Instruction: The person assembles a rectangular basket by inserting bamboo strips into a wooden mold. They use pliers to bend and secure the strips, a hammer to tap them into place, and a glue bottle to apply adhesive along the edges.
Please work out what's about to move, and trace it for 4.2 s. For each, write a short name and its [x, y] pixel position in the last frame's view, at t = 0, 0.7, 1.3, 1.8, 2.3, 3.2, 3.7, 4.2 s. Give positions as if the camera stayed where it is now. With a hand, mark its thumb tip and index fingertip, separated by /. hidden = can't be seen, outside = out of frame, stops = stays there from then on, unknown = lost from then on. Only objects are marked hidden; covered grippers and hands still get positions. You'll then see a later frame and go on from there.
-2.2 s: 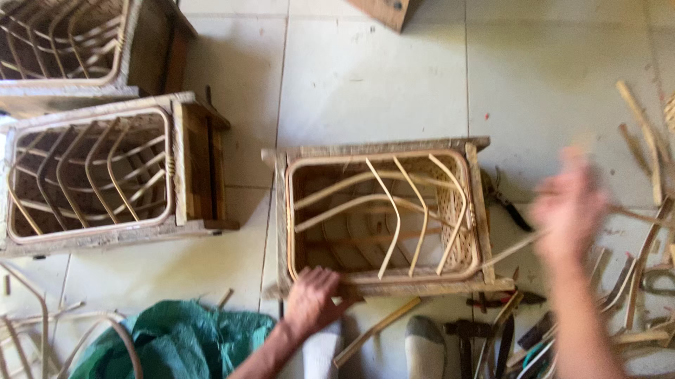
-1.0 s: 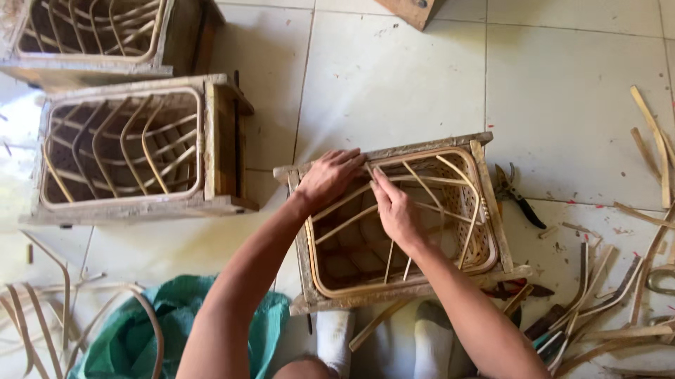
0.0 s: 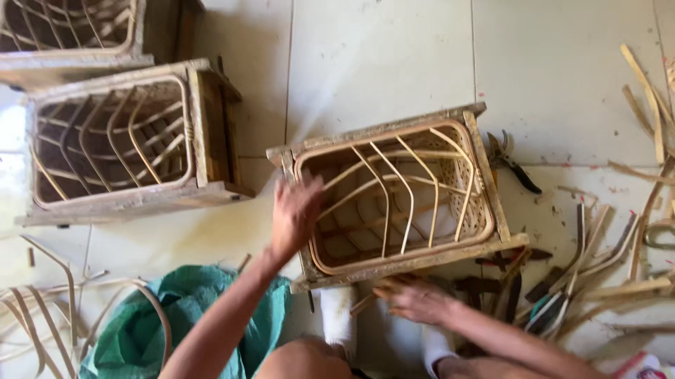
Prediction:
wooden mold with rectangular basket: [392, 197] [399, 195] [397, 196] [398, 198] [381, 201] [393, 192] [385, 165] [391, 147]
thin bamboo strip: [378, 295] [381, 211] [364, 207] [363, 216] [350, 219] [400, 215] stops
left hand: [316, 198]/[320, 180] [347, 288]/[343, 255] [336, 255]/[341, 235] [310, 159]/[333, 141] [299, 166]/[321, 143] [347, 279]/[343, 256] [380, 266]/[371, 241] [395, 236]/[400, 226]
right hand: [389, 311]/[379, 289] [377, 160]/[372, 145] [348, 157]/[346, 137] [341, 168]/[336, 156] [324, 179]/[332, 152] [446, 271]/[440, 276] [448, 215]/[464, 207] [472, 191]/[469, 184]

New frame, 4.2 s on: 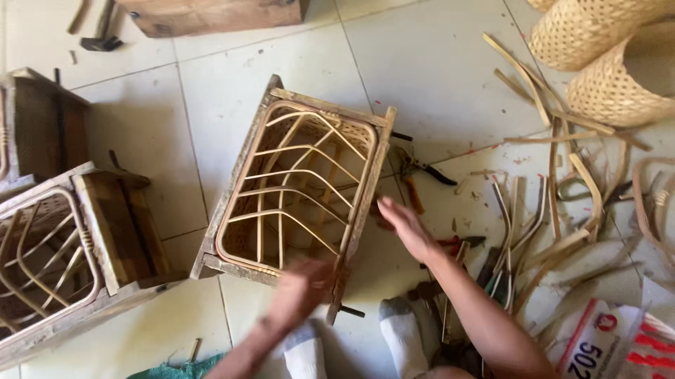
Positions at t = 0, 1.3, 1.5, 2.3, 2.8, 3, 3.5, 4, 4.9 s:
wooden mold with rectangular basket: [301, 189] [335, 227] [334, 226] [327, 231] [324, 231] [323, 235] [327, 224] [323, 223] [330, 226]
dark-handled hammer: [432, 307] [432, 307] [449, 331] [282, 194] [228, 164] [218, 193] [269, 342] [375, 342] [439, 293]
left hand: [330, 275]/[331, 263] [284, 284]/[267, 268] [284, 286]/[270, 274] [270, 278]/[264, 259] [271, 285]/[265, 266] [255, 294]/[264, 277] [242, 331]/[256, 315] [295, 339]/[311, 317] [311, 332]/[304, 303]
right hand: [386, 209]/[387, 199] [482, 343]/[502, 331] [454, 326]/[467, 324] [323, 201]/[320, 199] [259, 163]/[273, 171] [269, 198]/[281, 204] [327, 334]/[313, 311] [418, 347]/[405, 323] [454, 308]/[455, 291]

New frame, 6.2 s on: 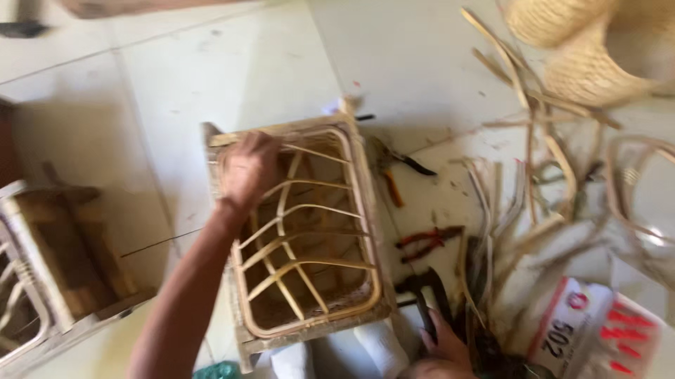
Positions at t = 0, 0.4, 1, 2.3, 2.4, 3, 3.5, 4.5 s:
wooden mold with rectangular basket: [304, 230] [311, 233] [333, 227] [339, 217] [337, 217] [338, 218] [316, 216] [283, 168]
red-handled pliers: [430, 242] [430, 242] [467, 216] [260, 160] [263, 160] [259, 153] [376, 100] [466, 131]
left hand: [268, 149]/[277, 149] [236, 157]/[229, 138] [246, 170]/[234, 153] [244, 156]/[234, 142] [241, 156]/[232, 140] [243, 156]/[231, 137] [256, 241]/[220, 206] [220, 150]/[211, 143]
right hand: [422, 328]/[425, 313] [435, 246]/[455, 263] [461, 216]/[458, 222] [263, 167]/[274, 173] [265, 169]/[275, 176] [264, 160]/[279, 168] [381, 121]/[390, 140] [456, 166]/[453, 143]

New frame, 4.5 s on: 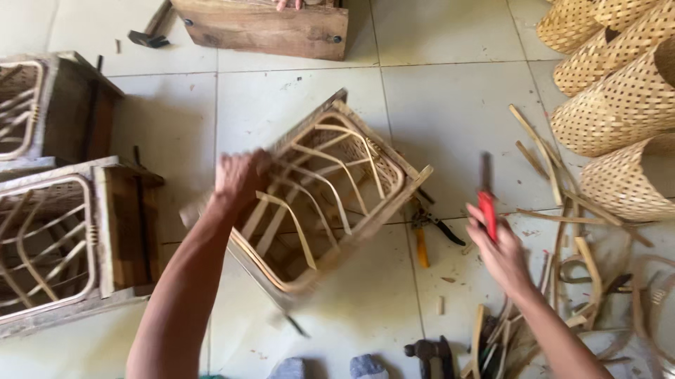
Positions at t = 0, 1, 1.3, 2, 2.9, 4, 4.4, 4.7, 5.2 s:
wooden mold with rectangular basket: [314, 200] [275, 204] [260, 201] [273, 216] [266, 197] [271, 197] [276, 204] [286, 205] [283, 198]
red-handled pliers: [486, 202] [359, 305] [405, 282] [438, 264] [456, 139] [416, 197] stops
left hand: [269, 170]/[264, 162] [202, 250]/[169, 224] [288, 273]/[226, 253] [274, 288]/[226, 253] [305, 308]/[291, 291] [304, 305]/[295, 285] [246, 265]/[219, 257] [244, 260]/[214, 233] [266, 313]/[269, 301]
right hand: [472, 231]/[473, 210] [353, 320]/[350, 305] [404, 303]/[394, 288] [477, 283]/[452, 257] [445, 152]/[459, 152] [448, 172]/[471, 165] [370, 227]/[377, 229] [368, 282]/[371, 272] [401, 330]/[416, 313]

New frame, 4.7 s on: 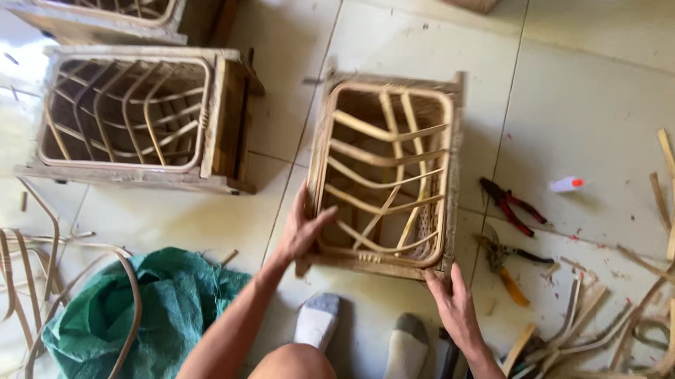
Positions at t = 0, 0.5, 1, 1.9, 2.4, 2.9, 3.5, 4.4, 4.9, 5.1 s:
dark-handled hammer: [450, 356] [450, 356] [443, 378] [451, 377] [480, 336] [437, 299] [459, 297] [381, 278] [333, 222] [337, 191]
left hand: [331, 212]/[309, 178] [333, 266]/[340, 257] [363, 290]/[372, 265] [354, 284]/[383, 270] [326, 273]/[361, 256] [327, 269]/[362, 254] [328, 264]/[362, 251] [286, 239]/[306, 232] [278, 240]/[306, 232] [288, 236]/[303, 232]
right hand: [431, 277]/[435, 269] [443, 335]/[464, 326] [443, 376]/[459, 368] outside [479, 354]/[475, 342] [438, 321]/[438, 303] [464, 316]/[462, 313] [381, 301]/[379, 289] [332, 237]/[334, 227] [330, 204]/[338, 207]

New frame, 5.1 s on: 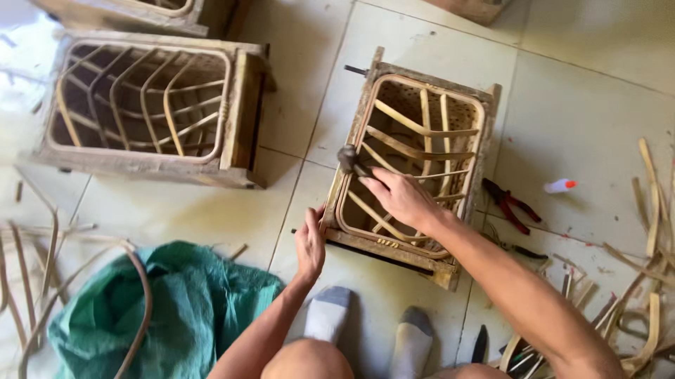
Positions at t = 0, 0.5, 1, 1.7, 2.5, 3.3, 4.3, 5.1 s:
wooden mold with rectangular basket: [411, 168] [414, 165] [412, 169] [411, 180] [401, 184] [404, 177] stops
dark-handled hammer: [365, 174] [389, 97] [383, 75] [522, 146] [504, 200] [504, 238] [444, 114] [464, 335]
left hand: [314, 217]/[324, 214] [351, 202]/[329, 172] [344, 206]/[331, 175] [341, 221]/[328, 193] [336, 227]/[333, 207] [333, 219]/[331, 212] [329, 210]/[332, 206] [336, 241]/[330, 227]
right hand: [368, 185]/[372, 190] [392, 114]/[390, 125] [390, 92]/[395, 108] [516, 155]/[508, 157] [507, 207]/[501, 206] [501, 253]/[491, 248] [446, 126]/[439, 130] [454, 340]/[457, 337]

